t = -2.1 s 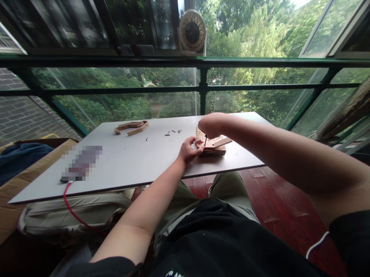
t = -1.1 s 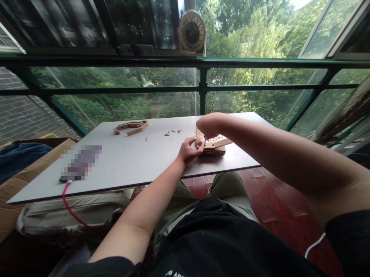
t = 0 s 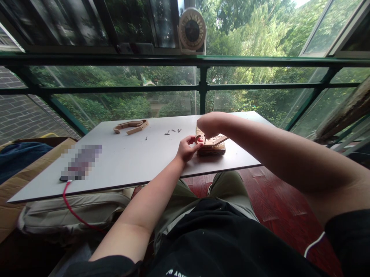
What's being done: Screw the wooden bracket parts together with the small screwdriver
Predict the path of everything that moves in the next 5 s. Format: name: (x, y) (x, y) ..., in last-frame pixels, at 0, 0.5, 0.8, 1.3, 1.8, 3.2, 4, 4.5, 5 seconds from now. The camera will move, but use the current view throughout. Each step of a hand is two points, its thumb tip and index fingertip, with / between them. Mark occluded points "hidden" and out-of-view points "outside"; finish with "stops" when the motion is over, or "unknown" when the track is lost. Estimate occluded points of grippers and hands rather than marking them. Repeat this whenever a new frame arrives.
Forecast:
small black-handled screwdriver: (205, 138) (205, 140) (205, 140) (205, 140) hidden (206, 136) (207, 135) (206, 132) (205, 127)
left hand: (203, 144)/(201, 141) (203, 146)/(201, 141) (203, 147)/(201, 143) (204, 147)/(202, 143) (204, 146)/(203, 142) (204, 147)/(203, 143) (207, 153)/(202, 139) (208, 150)/(203, 139) (204, 146)/(199, 137)

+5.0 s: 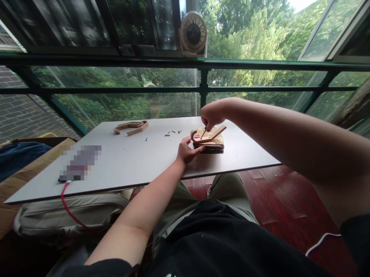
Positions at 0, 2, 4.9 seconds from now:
small black-handled screwdriver: (205, 129) hidden (206, 138)
wooden bracket with straight arm: (210, 139) (215, 147) (214, 146)
left hand: (204, 148)/(200, 139) (203, 148)/(200, 146) (204, 147)/(203, 146)

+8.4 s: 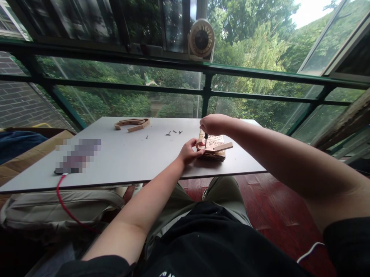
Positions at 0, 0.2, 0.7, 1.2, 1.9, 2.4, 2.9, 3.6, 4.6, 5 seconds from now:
right hand: (201, 128)/(206, 130) (207, 134)/(204, 129) (206, 133)/(218, 134) (212, 133)/(208, 129) (209, 133)/(208, 128) (206, 136)/(213, 135) (208, 132)/(209, 125) (205, 130)/(217, 136) (215, 133)/(209, 133) (215, 134)/(210, 135)

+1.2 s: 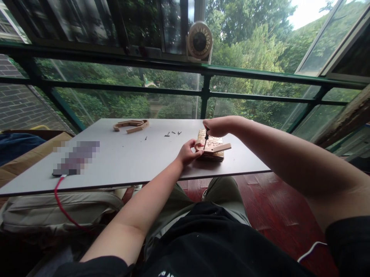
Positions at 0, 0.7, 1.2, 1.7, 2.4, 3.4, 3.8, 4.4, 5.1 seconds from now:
right hand: (211, 134)/(207, 130) (207, 134)/(206, 129) (204, 137)/(212, 136) (207, 133)/(208, 126) (204, 131)/(215, 136) (213, 134)/(208, 133) (213, 135)/(208, 135) (205, 136)/(214, 137) (209, 135)/(206, 133)

